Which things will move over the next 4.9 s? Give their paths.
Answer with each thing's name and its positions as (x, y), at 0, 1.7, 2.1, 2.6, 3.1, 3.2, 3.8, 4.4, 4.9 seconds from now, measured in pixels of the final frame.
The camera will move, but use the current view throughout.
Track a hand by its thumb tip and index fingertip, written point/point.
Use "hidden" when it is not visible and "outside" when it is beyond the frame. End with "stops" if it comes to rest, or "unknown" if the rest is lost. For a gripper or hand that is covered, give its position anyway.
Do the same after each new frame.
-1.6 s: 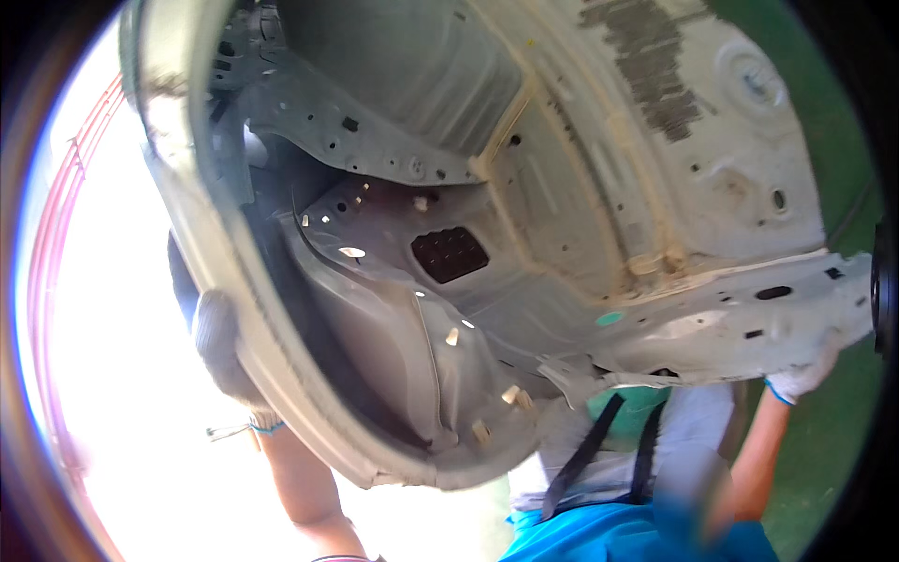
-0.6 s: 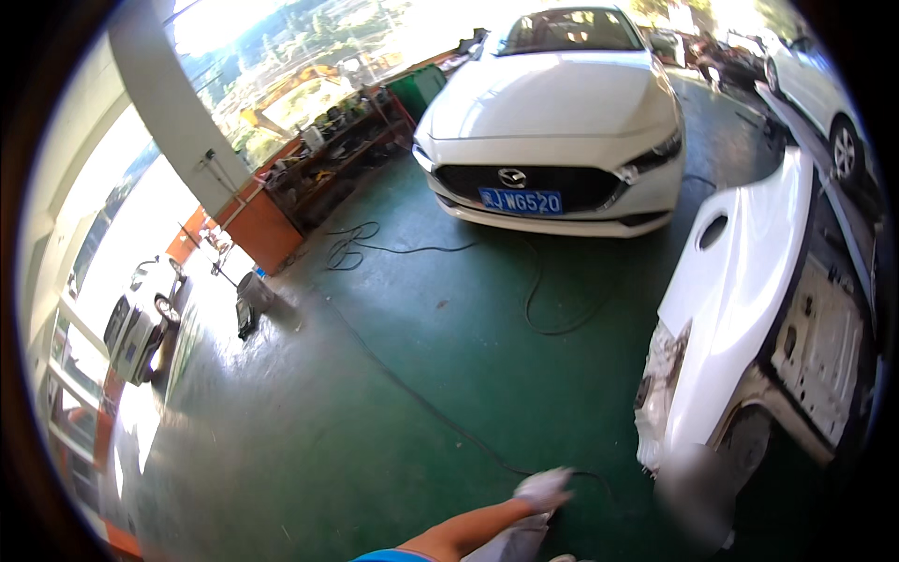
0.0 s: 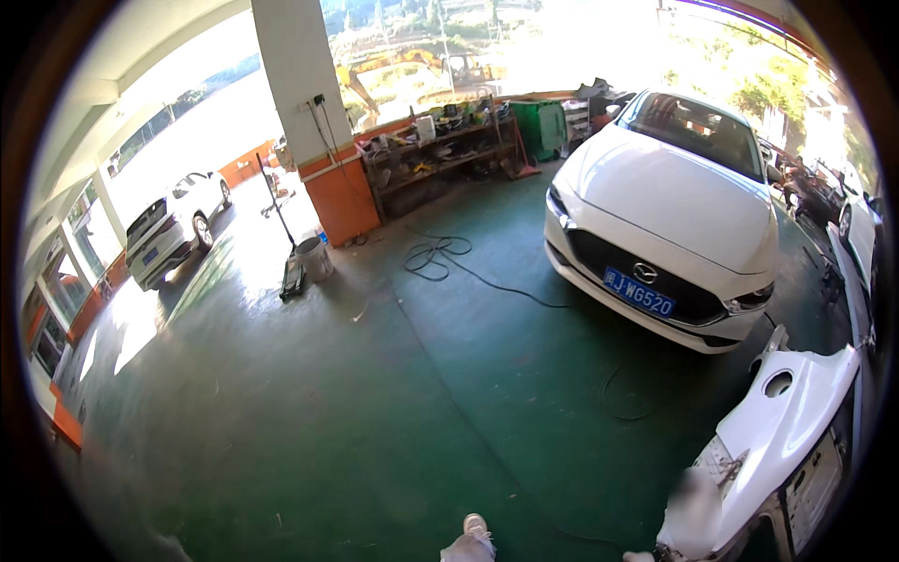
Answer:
left hand: outside (375, 232)/(375, 236) (391, 234)/(390, 241) (399, 215)/(396, 221) (426, 200)/(423, 200) (426, 203)/(422, 202) (427, 206)/(423, 207) (436, 214)/(433, 214) (444, 221)/(442, 222)
right hand: (626, 554)/(623, 561) (498, 249)/(498, 253) (480, 216)/(481, 216) (468, 181)/(470, 185) (451, 200)/(454, 203) (450, 200)/(452, 203) (453, 203)/(455, 205) (456, 203)/(458, 206) (444, 208)/(441, 207)

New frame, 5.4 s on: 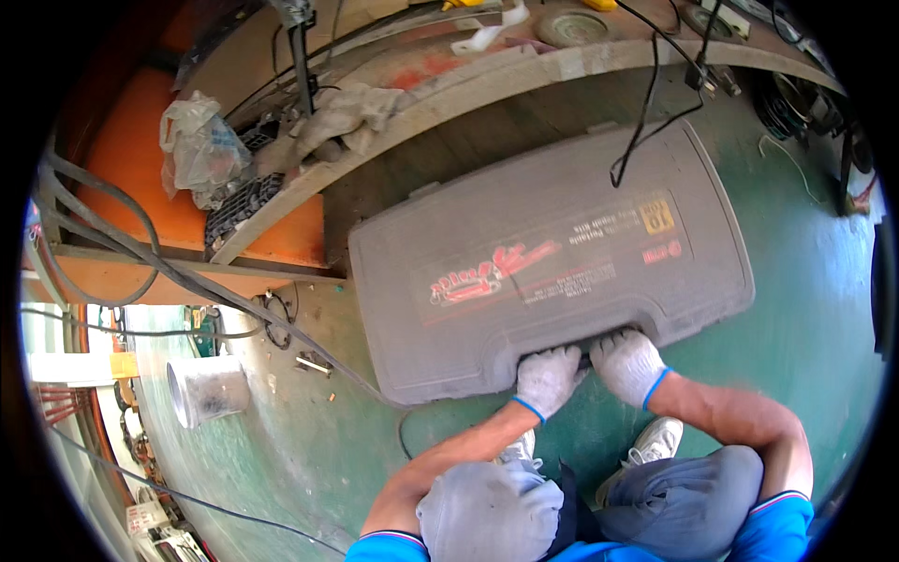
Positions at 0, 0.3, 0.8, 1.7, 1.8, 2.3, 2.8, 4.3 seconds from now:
gray plastic tool case: (551, 267) (549, 297) (603, 257) (609, 267) (610, 266) (612, 265) (604, 282) (541, 236)
left hand: (584, 372)/(569, 364) (575, 407)/(566, 398) (545, 343)/(547, 308) (453, 226)/(438, 159) (444, 235)/(424, 171) (429, 239)/(418, 187) (485, 265)/(454, 227) (477, 345)/(466, 305)
right hand: (604, 367)/(606, 360) (599, 407)/(601, 401) (629, 333)/(635, 316) (633, 380)/(635, 370) (632, 378)/(633, 369) (662, 318)/(662, 309) (578, 402)/(583, 395) (589, 311)/(585, 288)

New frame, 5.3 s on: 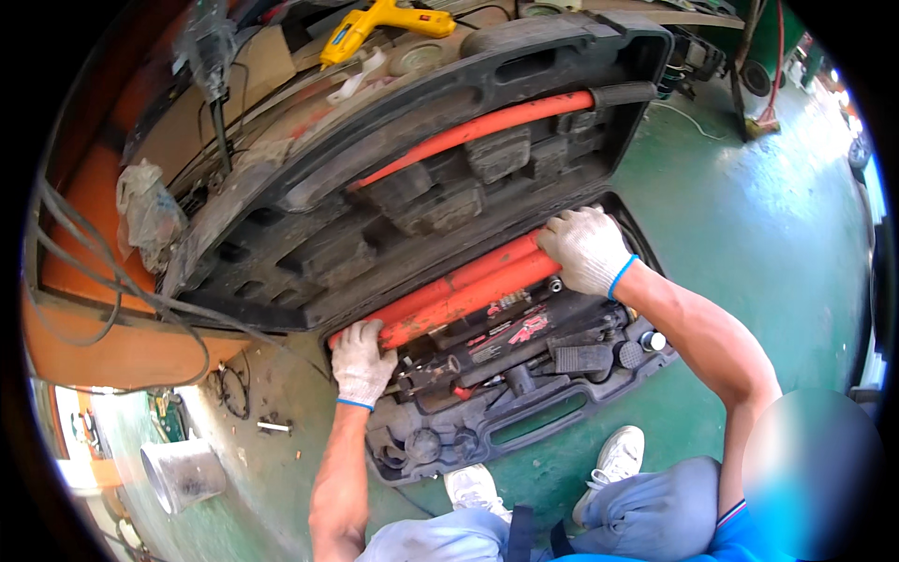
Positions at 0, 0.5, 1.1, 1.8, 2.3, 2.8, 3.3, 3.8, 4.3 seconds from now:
red extension tube with metal tip: (452, 291) (460, 239) (445, 238) (426, 244) (442, 236) (460, 223) (437, 234) stops
long red jointed tube with chipped paint: (471, 302) (471, 302) (471, 302) (471, 302) (471, 302) (471, 302) (471, 302) (471, 302) (466, 274)
left hand: (388, 350)/(377, 322) (373, 301)/(360, 305) (369, 292)/(354, 300) (364, 286)/(367, 302) (360, 289)/(364, 302) (355, 286)/(357, 301) (353, 315)/(351, 317) (354, 359)/(346, 351) (359, 349)/(337, 332)
right hand: (564, 255)/(555, 245) (529, 220)/(540, 208) (502, 223)/(520, 219) (479, 232)/(503, 227) (495, 246)/(511, 241) (505, 241)/(516, 233) (542, 231)/(552, 227) (616, 215)/(613, 206) (587, 210)/(590, 200)

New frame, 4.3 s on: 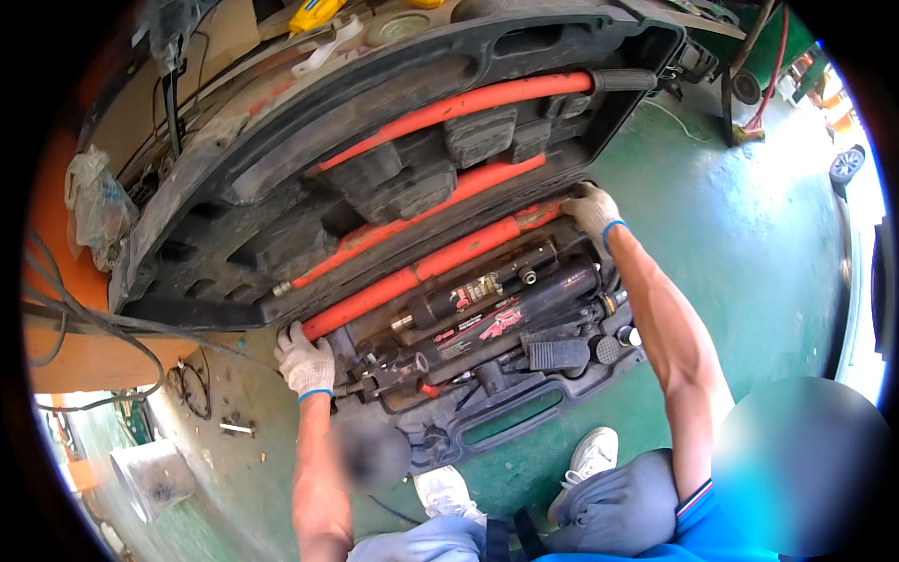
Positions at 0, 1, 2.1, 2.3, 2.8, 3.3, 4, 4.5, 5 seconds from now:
long red jointed tube with chipped paint: (438, 263) (456, 240) (371, 263) (390, 267) (331, 265) (272, 237) (388, 268) (435, 263) (437, 258)
black hydraulic hand pump with hose: (485, 327) (485, 327) (487, 326) (494, 324) (532, 388) (683, 421) (781, 445) (719, 474) (710, 458)
left hand: (321, 339)/(298, 321) (378, 289)/(373, 269) (300, 370)/(286, 349) (313, 376)/(299, 358) (280, 400)/(260, 377) (272, 406)/(251, 380) (354, 362)/(329, 354) (419, 308)/(386, 289) (426, 286)/(395, 262)
right hand: (568, 200)/(572, 190) (638, 147)/(610, 143) (400, 382)/(397, 370) (402, 379)/(396, 368) (478, 411)/(464, 395) (511, 467)/(506, 448) (781, 447)/(788, 414) (712, 482)/(720, 468) (694, 436)/(706, 419)

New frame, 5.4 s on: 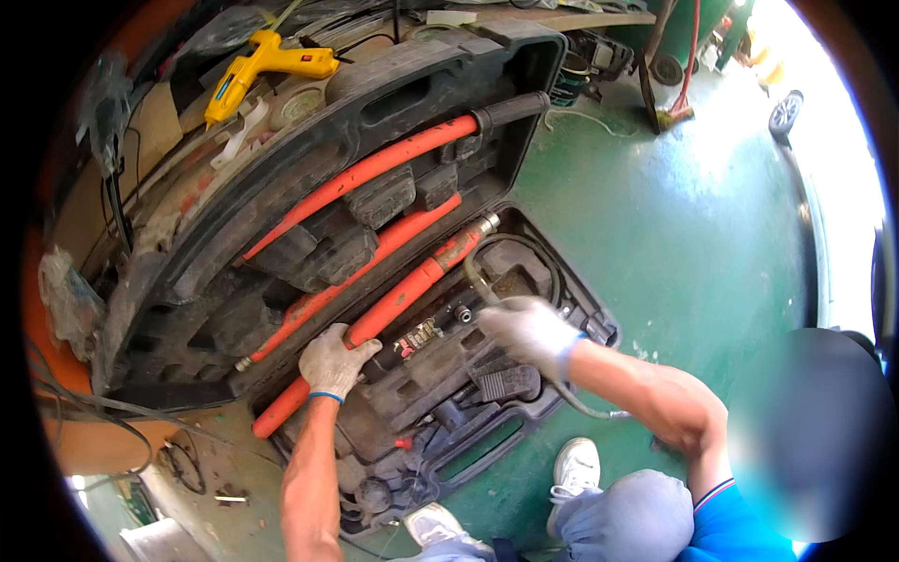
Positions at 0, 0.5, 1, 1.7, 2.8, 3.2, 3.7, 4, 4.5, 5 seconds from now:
black wedge-shaped hydraulic spreader: (526, 355) (526, 355) (526, 355) (493, 342) (549, 445) stops
left hand: (378, 343)/(350, 335) (378, 333)/(361, 309) (411, 438)/(401, 425) (416, 439)/(404, 429) (416, 423)/(405, 410) (406, 442)/(386, 428) (410, 436)/(399, 425) (426, 434)/(410, 437) (362, 461)/(358, 451) (283, 522)/(266, 514)
right hand: (496, 314)/(494, 326) (753, 319)/(752, 320) (563, 335)/(538, 312) (523, 331)/(497, 310) (582, 428)/(567, 415) (537, 351)/(541, 330) (667, 240)/(683, 238) (683, 270)/(698, 270) (659, 315)/(670, 299) (716, 335)/(722, 315)

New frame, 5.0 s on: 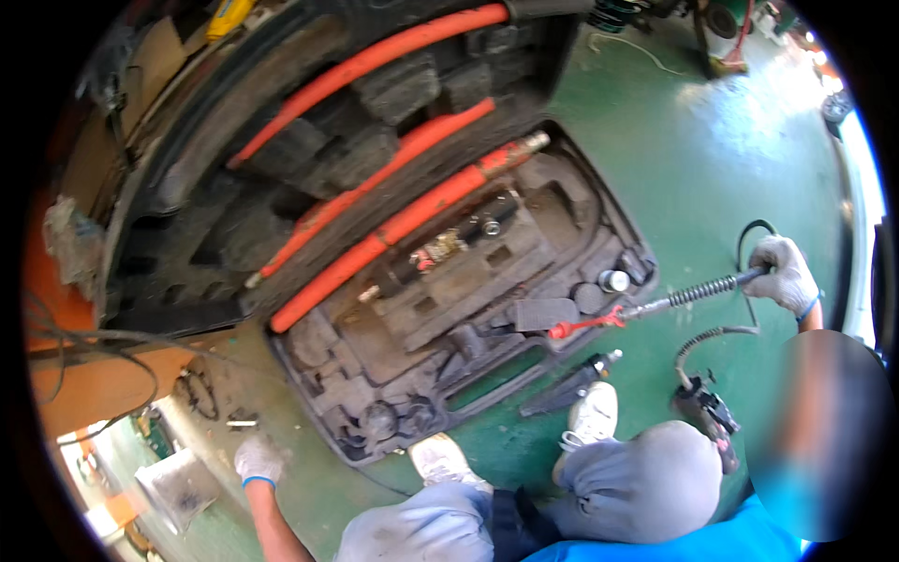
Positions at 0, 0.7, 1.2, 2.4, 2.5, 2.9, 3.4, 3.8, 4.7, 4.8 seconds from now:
left hand: (286, 454)/(270, 446) (504, 389)/(498, 360) (531, 381)/(514, 337) (520, 365)/(511, 336) (521, 365)/(513, 338) (528, 357)/(514, 335) (536, 352)/(522, 331) (528, 359)/(527, 331) (475, 294)/(460, 276) (467, 298)/(455, 284)
right hand: (750, 292)/(759, 272) (640, 339)/(653, 326) (627, 234)/(639, 259) (543, 333)/(538, 318) (558, 348)/(552, 336) (541, 355)/(534, 341) (559, 357)/(547, 345) (606, 348)/(589, 328) (522, 252)/(536, 245) (521, 252)/(535, 242)

